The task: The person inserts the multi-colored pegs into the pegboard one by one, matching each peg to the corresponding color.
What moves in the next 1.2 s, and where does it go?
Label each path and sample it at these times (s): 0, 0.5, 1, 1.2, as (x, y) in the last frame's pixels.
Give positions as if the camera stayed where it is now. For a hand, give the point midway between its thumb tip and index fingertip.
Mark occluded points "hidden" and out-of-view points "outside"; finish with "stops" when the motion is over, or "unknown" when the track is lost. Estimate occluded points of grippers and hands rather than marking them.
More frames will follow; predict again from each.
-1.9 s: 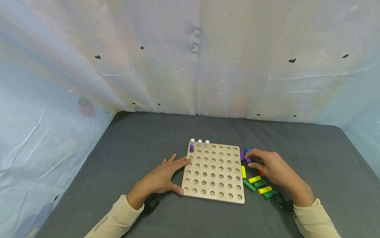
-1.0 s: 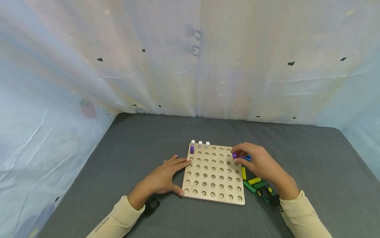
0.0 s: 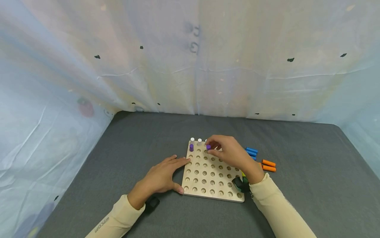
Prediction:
purple peg: (208, 147) (201, 148) stops
right hand: (204, 149) (197, 148) stops

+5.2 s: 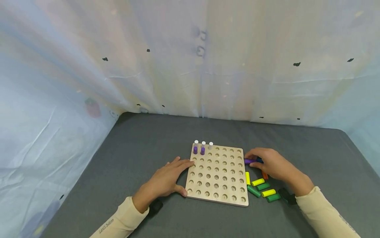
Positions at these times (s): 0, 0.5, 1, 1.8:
purple peg: (249, 161) (255, 152) (243, 151) (223, 150)
right hand: (246, 164) (250, 154) (240, 153) (220, 151)

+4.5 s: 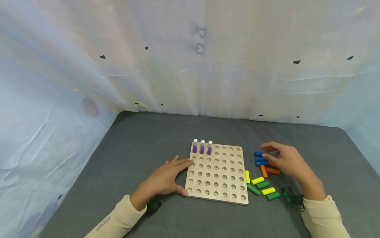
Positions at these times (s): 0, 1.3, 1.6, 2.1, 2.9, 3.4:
blue peg: (259, 154) (258, 154) (257, 153) (258, 150) (257, 149) (241, 147)
right hand: (261, 153) (254, 155) (253, 155) (255, 152) (253, 150) (238, 149)

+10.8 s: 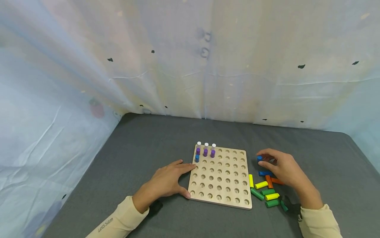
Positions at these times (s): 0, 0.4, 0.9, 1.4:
blue peg: (259, 159) (259, 160) (255, 157) (234, 152)
right hand: (257, 160) (257, 161) (252, 157) (231, 152)

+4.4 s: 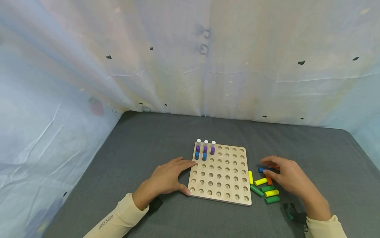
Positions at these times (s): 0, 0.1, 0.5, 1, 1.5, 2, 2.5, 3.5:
blue peg: (263, 170) (263, 170) (264, 170) (263, 168) (261, 164) (262, 165) (263, 165) (241, 156)
right hand: (260, 169) (259, 170) (258, 171) (257, 167) (257, 165) (258, 167) (258, 168) (238, 158)

